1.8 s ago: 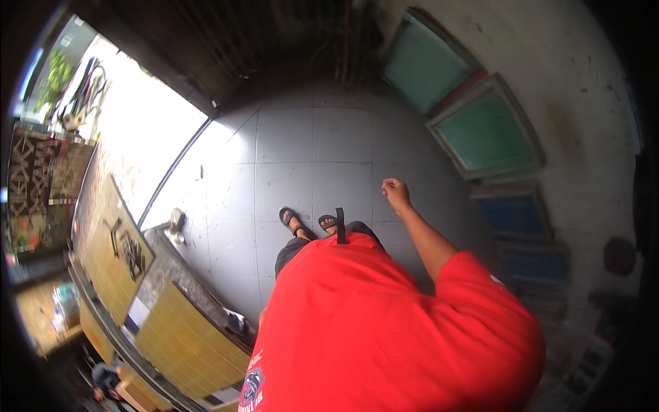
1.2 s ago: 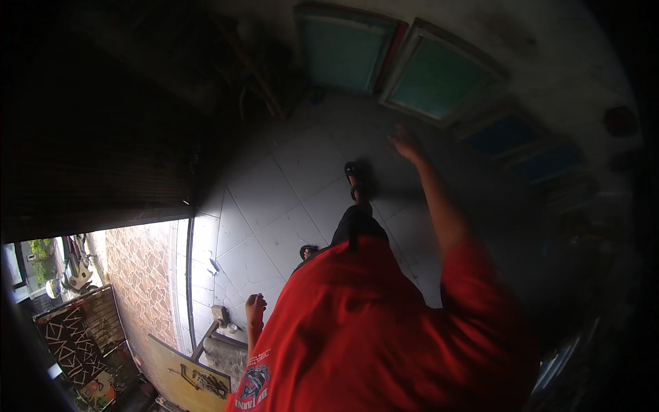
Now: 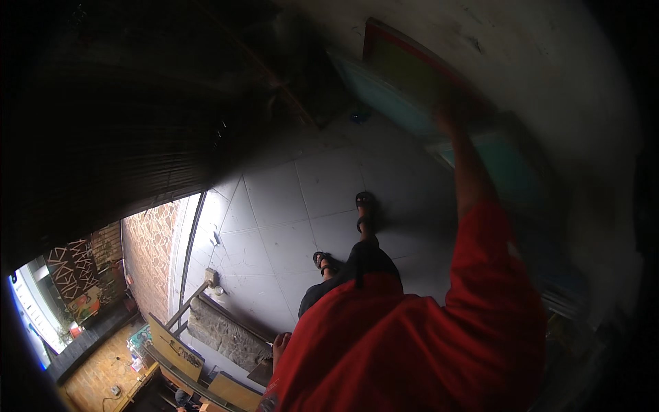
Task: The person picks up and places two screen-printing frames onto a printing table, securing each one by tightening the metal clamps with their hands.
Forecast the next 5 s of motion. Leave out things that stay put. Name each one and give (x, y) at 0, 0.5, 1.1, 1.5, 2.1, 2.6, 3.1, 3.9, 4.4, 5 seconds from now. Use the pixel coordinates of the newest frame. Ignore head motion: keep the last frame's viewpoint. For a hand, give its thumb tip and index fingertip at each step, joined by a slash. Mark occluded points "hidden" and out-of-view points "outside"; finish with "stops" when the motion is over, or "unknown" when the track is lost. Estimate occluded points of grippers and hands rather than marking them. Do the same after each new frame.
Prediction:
metal screen-printing frame with blue-green mesh: (386, 98) (307, 145) (194, 358) (211, 411) (245, 398) (249, 386) (248, 387) (246, 381) stops
slotted metal clamp bracket: hidden hidden hidden outside (254, 402) (257, 389) stops
left hand: (284, 332)/(287, 332) (327, 284)/(303, 264) (263, 344)/(254, 340) (281, 402)/(281, 398) outside/(294, 410) (291, 407)/(299, 397) (289, 403)/(299, 395) (301, 399)/(307, 399) (306, 395)/(318, 395) (289, 392)/(288, 402)
right hand: (431, 118)/(435, 102) (294, 181)/(307, 171) outside outside (202, 371)/(206, 363) (211, 364)/(213, 354) (210, 367)/(212, 357) (175, 335)/(173, 330) (169, 330)/(165, 327) (190, 345)/(187, 341)

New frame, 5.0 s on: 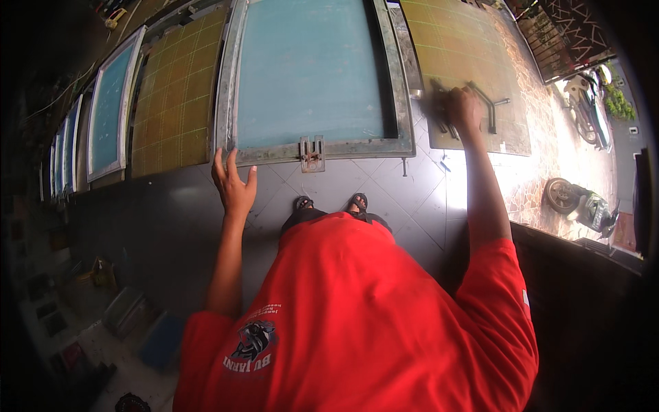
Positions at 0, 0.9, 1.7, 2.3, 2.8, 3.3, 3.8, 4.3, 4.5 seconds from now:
open-end wrench: (441, 98) (329, 183) (330, 171) (335, 145) (323, 182) (317, 178) (335, 172) (348, 155) (323, 121)
left hand: (252, 169)/(235, 152) (259, 191)/(245, 161) (261, 188)/(245, 159) unknown
right hand: (449, 96)/(453, 98) (329, 190)/(328, 190) (328, 174)/(322, 178) (340, 143)/(350, 139) (323, 185)/(323, 181) (317, 176)/(316, 175) (337, 178)/(335, 180) (347, 157)/(349, 156) (326, 131)/(331, 130)

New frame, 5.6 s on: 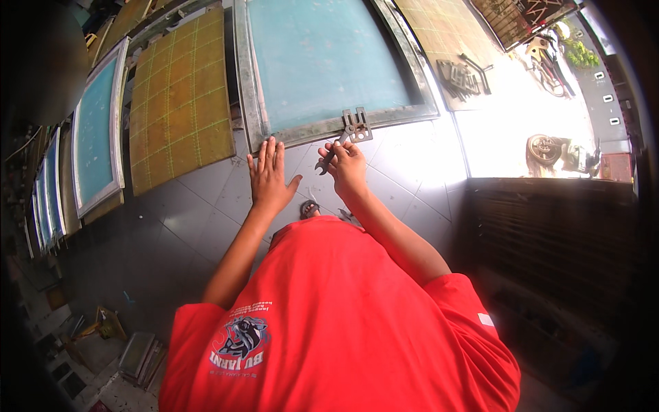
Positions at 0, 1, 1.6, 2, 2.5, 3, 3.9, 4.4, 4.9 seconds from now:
open-end wrench: (332, 153) (380, 89) (347, 125) (365, 116) (370, 115) (361, 118) (353, 121) (354, 119) (344, 122)
right hand: (337, 143)/(334, 145) (373, 108)/(385, 106) (354, 129)/(355, 127) (363, 124)/(372, 123) (367, 125)/(374, 122) (362, 125)/(364, 119) (357, 126)/(357, 120) (352, 127)/(359, 124) (353, 130)/(351, 114)

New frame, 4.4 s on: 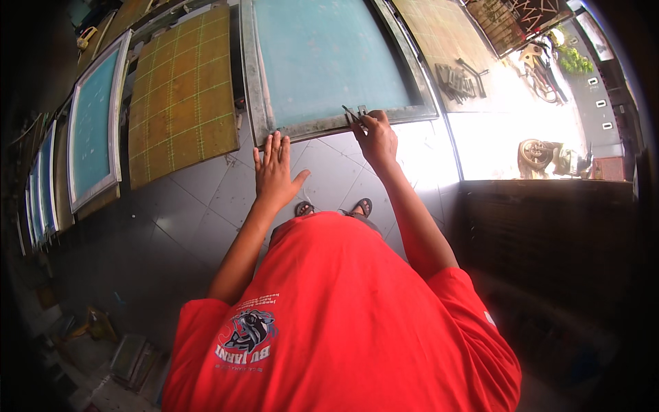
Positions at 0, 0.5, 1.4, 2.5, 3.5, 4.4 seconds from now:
slotted metal clamp bracket: (357, 123) (355, 121) (361, 122) (357, 124) (364, 122) (428, 116)
open-end wrench: (356, 117) (347, 120) (376, 116) (351, 118) (372, 120) (438, 120)
right hand: (354, 125)/(361, 123) (355, 128)/(354, 112) (368, 126)/(378, 125) (357, 127)/(358, 127) (358, 135)/(378, 123) (421, 126)/(440, 126)

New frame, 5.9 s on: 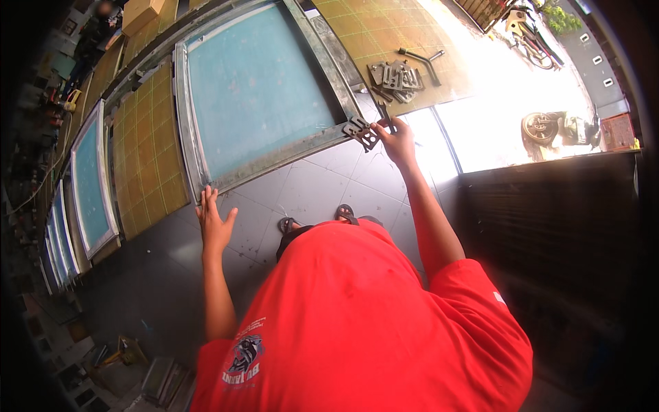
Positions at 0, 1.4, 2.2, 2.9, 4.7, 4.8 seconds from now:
slotted metal clamp bracket: (361, 133) (369, 131) (396, 78) stops
open-end wrench: (388, 118) (383, 130) (424, 84) (381, 129) (370, 136) (370, 136)
left hand: (233, 210)/(214, 189) (231, 208)/(214, 190) (232, 208)/(214, 190) (247, 192)/(224, 177) (278, 150)/(273, 130) (278, 149)/(274, 129)
right hand: (373, 127)/(378, 125) (375, 133)/(372, 133) (417, 80)/(414, 81) (386, 132)/(384, 132) (368, 138)/(386, 141) (367, 139)/(386, 142)

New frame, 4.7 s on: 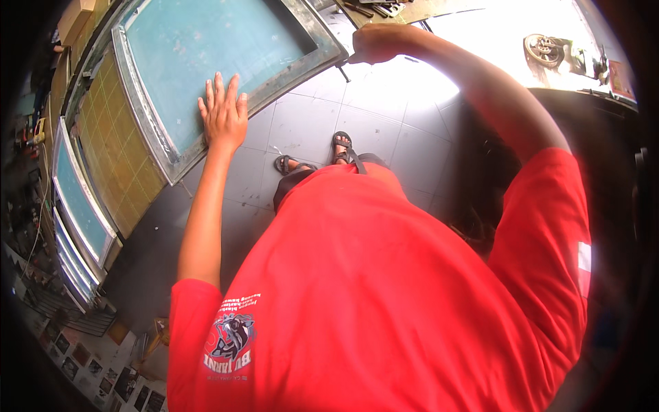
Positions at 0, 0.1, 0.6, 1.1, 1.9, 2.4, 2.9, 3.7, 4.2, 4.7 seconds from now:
open-end wrench: (352, 58) (352, 58) (351, 53) (356, 59) (363, 70) (361, 69) (382, 100) (189, 164) (182, 168) (185, 157)
right hand: (350, 61)/(373, 61) (349, 62)/(373, 62) (348, 55)/(376, 56) (352, 71)/(349, 61) (353, 67)/(346, 75) (346, 69)/(342, 76) (377, 107)/(374, 105) (196, 152)/(193, 154) (180, 169)/(176, 170) (211, 127)/(203, 104)

